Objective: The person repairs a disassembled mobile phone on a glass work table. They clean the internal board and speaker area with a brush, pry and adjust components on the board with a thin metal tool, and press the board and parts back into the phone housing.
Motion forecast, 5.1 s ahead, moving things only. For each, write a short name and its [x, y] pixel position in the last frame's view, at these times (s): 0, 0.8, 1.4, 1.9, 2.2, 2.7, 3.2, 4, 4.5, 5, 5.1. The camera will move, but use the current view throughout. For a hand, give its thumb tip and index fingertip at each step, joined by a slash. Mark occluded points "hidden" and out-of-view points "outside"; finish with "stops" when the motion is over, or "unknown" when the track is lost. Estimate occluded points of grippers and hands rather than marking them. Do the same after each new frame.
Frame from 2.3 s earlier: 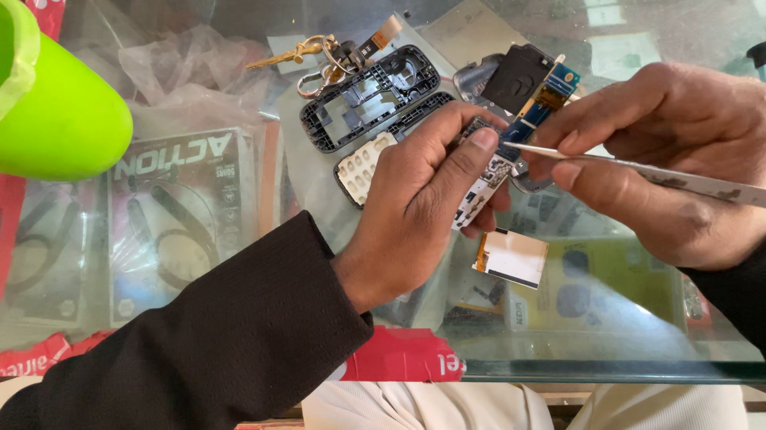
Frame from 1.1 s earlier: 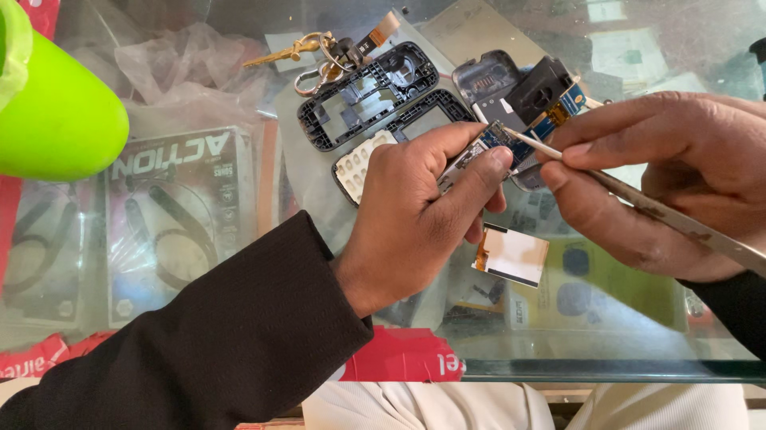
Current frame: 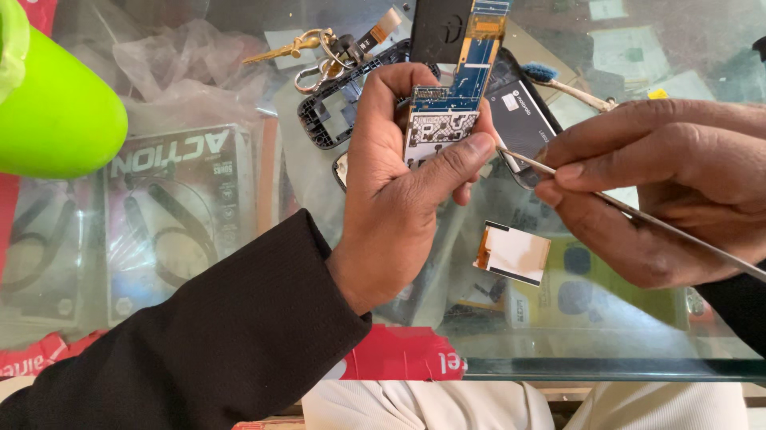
blue and white phone circuit board: [452, 102] [457, 101] [463, 105] [453, 103] [453, 103] [461, 106] [457, 100] [443, 99] [403, 77] [410, 78] [426, 83]
thin metal tweezers: [634, 213] [641, 222] [639, 197] [663, 104] [660, 106] [663, 102] [660, 102] [672, 107] [643, 77] [665, 107] [665, 114]
left hand: [470, 125]/[437, 90] [478, 143]/[447, 100] [481, 147]/[445, 110] [464, 140]/[442, 100] [462, 137]/[444, 105] [494, 146]/[444, 100] [502, 146]/[452, 74] [484, 136]/[439, 88] [448, 103]/[408, 82] [439, 103]/[414, 78] [443, 111]/[426, 81]
right hand: [554, 183]/[588, 169] [566, 200]/[581, 183] [563, 182]/[593, 159] [638, 104]/[653, 107] [630, 107]/[645, 103] [632, 101]/[649, 104] [631, 98]/[646, 99] [624, 97]/[633, 90] [560, 110]/[564, 93] [590, 116]/[585, 97] [619, 119]/[609, 99]

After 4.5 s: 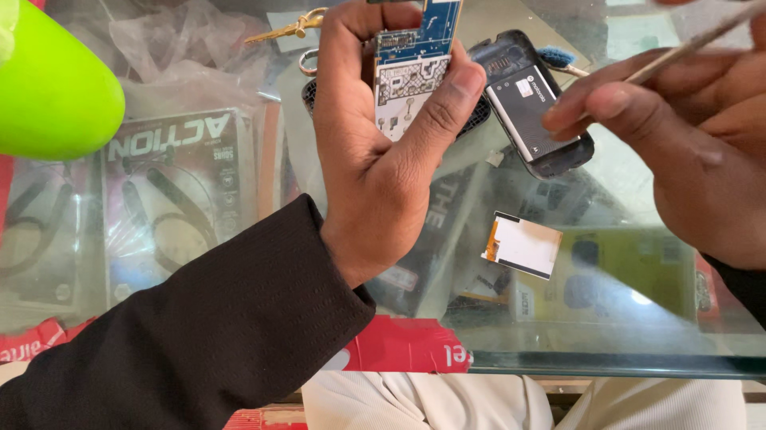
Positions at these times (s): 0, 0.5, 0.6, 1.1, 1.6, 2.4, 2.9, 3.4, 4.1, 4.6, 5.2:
blue and white phone circuit board: [419, 50] [426, 52] [442, 58] [504, 97] [509, 101] [509, 102] [513, 113] [528, 127] [530, 131] [531, 132] [545, 142]
thin metal tweezers: [676, 55] [697, 90] [697, 97] [671, 167] [660, 155] [658, 161] [658, 172] [664, 191] [659, 188] [660, 188] [674, 181]
left hand: [466, 79]/[423, 56] [456, 79]/[429, 52] [460, 88]/[442, 56] [516, 115]/[523, 88] [530, 121]/[538, 89] [526, 129]/[538, 97] [533, 139]/[542, 101] [547, 162]/[554, 115] [545, 165]/[556, 118] [538, 167]/[554, 118] [550, 176]/[563, 130]
right hand: [584, 91]/[587, 74] [614, 99]/[608, 79] [646, 102]/[635, 81] [631, 155]/[633, 122] [616, 155]/[638, 117] [607, 157]/[628, 124] [590, 158]/[611, 129] [572, 164]/[596, 136] [567, 158]/[598, 139] [562, 162]/[595, 141] [584, 162]/[612, 142]

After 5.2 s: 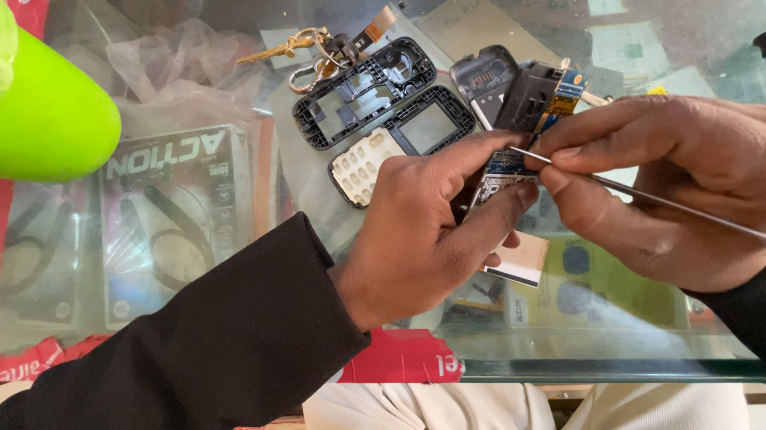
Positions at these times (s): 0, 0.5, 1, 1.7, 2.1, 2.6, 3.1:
thin metal tweezers: [644, 196] [648, 203] [637, 216] [637, 202] [639, 199] [641, 207] [634, 211]
right hand: [561, 178]/[585, 159] [577, 181]/[594, 155] [544, 188]/[571, 170] [550, 182]/[572, 169] [555, 181]/[574, 165] [557, 187]/[586, 168] [546, 188]/[568, 174]

